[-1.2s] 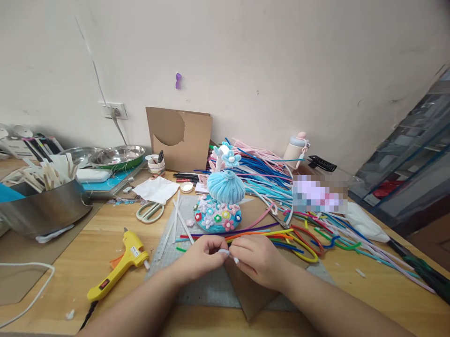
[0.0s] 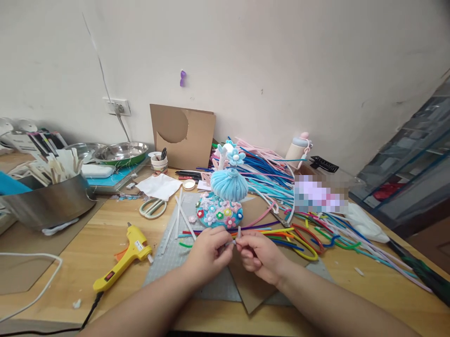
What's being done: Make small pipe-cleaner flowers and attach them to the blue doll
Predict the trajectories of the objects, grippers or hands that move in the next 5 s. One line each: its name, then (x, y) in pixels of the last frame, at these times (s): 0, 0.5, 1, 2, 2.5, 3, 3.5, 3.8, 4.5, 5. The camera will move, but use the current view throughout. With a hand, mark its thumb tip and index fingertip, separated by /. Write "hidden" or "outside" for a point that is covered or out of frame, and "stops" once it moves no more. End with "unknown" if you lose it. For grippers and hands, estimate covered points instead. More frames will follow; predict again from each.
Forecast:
small white pipe-cleaner flower: (236, 240) (240, 245) (274, 220) (292, 212) (296, 210) (296, 209) (295, 221) (235, 254) (196, 258) (196, 257)
scissors with red and yellow handles: (298, 236) (298, 236) (321, 228) (324, 243) (325, 238) (325, 236) (322, 225) (303, 228) (303, 234) (303, 234)
left hand: (230, 244)/(230, 253) (243, 249)/(245, 252) (275, 223)/(268, 231) (297, 211)/(290, 218) (302, 208)/(294, 214) (303, 210)/(296, 212) (298, 222)/(294, 226) (240, 257)/(237, 260) (197, 275)/(198, 282) (196, 274)/(197, 278)
right hand: (235, 241)/(239, 248) (293, 231)/(294, 237) (328, 238)/(323, 232) (313, 235)/(306, 255) (313, 226)/(306, 247) (311, 222)/(310, 246) (300, 219)/(316, 238) (298, 224)/(310, 232) (242, 237)/(246, 242) (240, 246)/(243, 250)

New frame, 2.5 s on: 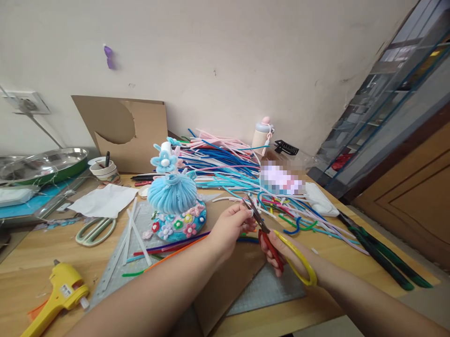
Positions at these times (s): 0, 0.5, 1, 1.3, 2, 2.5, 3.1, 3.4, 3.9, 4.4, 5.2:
small white pipe-cleaner flower: (250, 213) (252, 211) (251, 224) (185, 281) (143, 292) (143, 290) (145, 292) hidden hidden hidden (142, 309)
scissors with red and yellow handles: (276, 243) (277, 239) (280, 220) (265, 223) (267, 227) stops
left hand: (256, 211)/(249, 217) (258, 210)/(253, 214) (254, 225)/(251, 229) (189, 285)/(189, 286) (142, 316)/(145, 324) (141, 314)/(146, 317) (144, 316)/(149, 321) (144, 316)/(151, 316) (146, 317)/(155, 309) (145, 322)/(153, 309) (143, 321)/(146, 315)
right hand: (266, 229)/(265, 249) (266, 223)/(268, 246) (261, 215)/(277, 232) (261, 220)/(273, 226) (197, 254)/(204, 256) (199, 262)/(203, 265) stops

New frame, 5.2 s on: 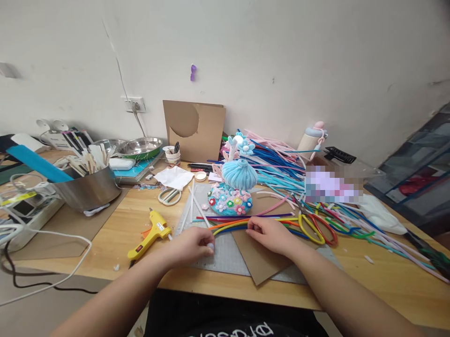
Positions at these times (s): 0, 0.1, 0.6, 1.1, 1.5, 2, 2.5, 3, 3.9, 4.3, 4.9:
small white pipe-cleaner flower: (210, 246) (210, 247) (231, 236) (241, 212) (240, 217) (241, 221) (239, 215) (240, 219) (241, 221) (244, 217) (244, 222)
left hand: (212, 253)/(212, 251) (216, 253)/(213, 253) (236, 242)/(228, 241) (248, 221)/(239, 214) (241, 221)/(240, 217) (242, 224)/(241, 223) (244, 218)/(237, 218) (244, 223)/(240, 220) (240, 222)/(242, 222) (243, 221)/(242, 216) (244, 221)/(243, 220)
right hand: (248, 231)/(251, 233) (248, 231)/(250, 234) (240, 242)/(238, 245) (243, 211)/(242, 215) (243, 214)/(240, 214) (241, 219)/(241, 219) (242, 218)/(243, 218) (241, 220)/(244, 221) (240, 215)/(242, 222) (243, 214)/(242, 221) (243, 218)/(242, 224)

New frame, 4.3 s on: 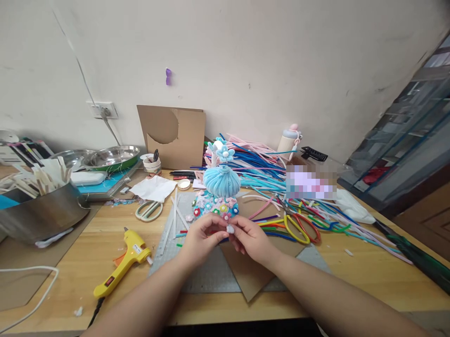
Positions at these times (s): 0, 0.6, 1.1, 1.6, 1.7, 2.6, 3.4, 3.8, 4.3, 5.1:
small white pipe-cleaner flower: (230, 229) (231, 235) (230, 235) (228, 232) (228, 233) (225, 232) (227, 236) (228, 234) (228, 245) (228, 235)
left hand: (229, 234)/(228, 228) (229, 236)/(228, 233) (227, 235)/(228, 231) (228, 236)/(225, 238) (228, 236)/(226, 241) (225, 224)/(224, 231) (227, 229)/(225, 239) (228, 231)/(226, 231) (230, 240)/(227, 240) (227, 233)/(227, 234)
right hand: (228, 226)/(229, 234) (229, 230)/(229, 237) (229, 231)/(229, 238) (226, 230)/(228, 237) (225, 230)/(227, 237) (226, 232)/(227, 241) (229, 234)/(228, 243) (230, 231)/(230, 233) (230, 240)/(231, 242) (231, 232)/(231, 236)

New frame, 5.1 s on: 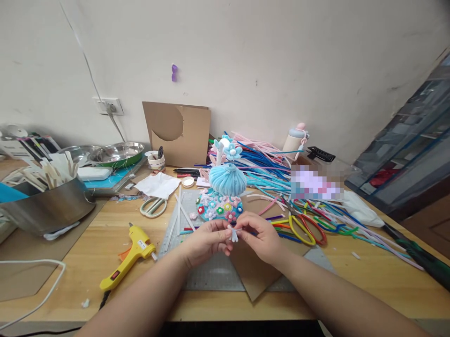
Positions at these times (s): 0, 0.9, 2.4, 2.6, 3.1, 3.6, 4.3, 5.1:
small white pipe-cleaner flower: (233, 233) (231, 234) (230, 222) (231, 223) (229, 225) (230, 223) (231, 227) (229, 230)
right hand: (237, 231)/(236, 234) (233, 230)/(236, 234) (237, 229)/(231, 228) (237, 229)/(234, 229) (233, 226)/(235, 233) (236, 221)/(236, 229) (236, 231)/(237, 229) (232, 228)/(236, 235)

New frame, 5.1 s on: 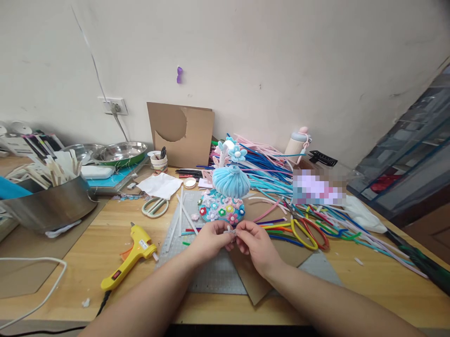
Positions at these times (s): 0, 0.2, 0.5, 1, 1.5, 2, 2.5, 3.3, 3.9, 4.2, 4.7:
left hand: (241, 235)/(233, 237) (238, 235)/(233, 235) (232, 239)/(236, 236) (231, 237)/(233, 236) (233, 226)/(228, 224) (236, 231)/(235, 233) (236, 230)/(234, 233) (237, 230)/(233, 236) (239, 229)/(231, 233) (240, 227)/(234, 231) (237, 230)/(232, 233)
right hand: (235, 230)/(239, 237) (234, 230)/(238, 237) (234, 231)/(239, 236) (234, 232)/(240, 237) (235, 227)/(237, 233) (237, 231)/(235, 234) (239, 233)/(232, 236) (238, 233)/(235, 236) (238, 234)/(236, 238) (234, 231)/(237, 236) (236, 228)/(236, 227)

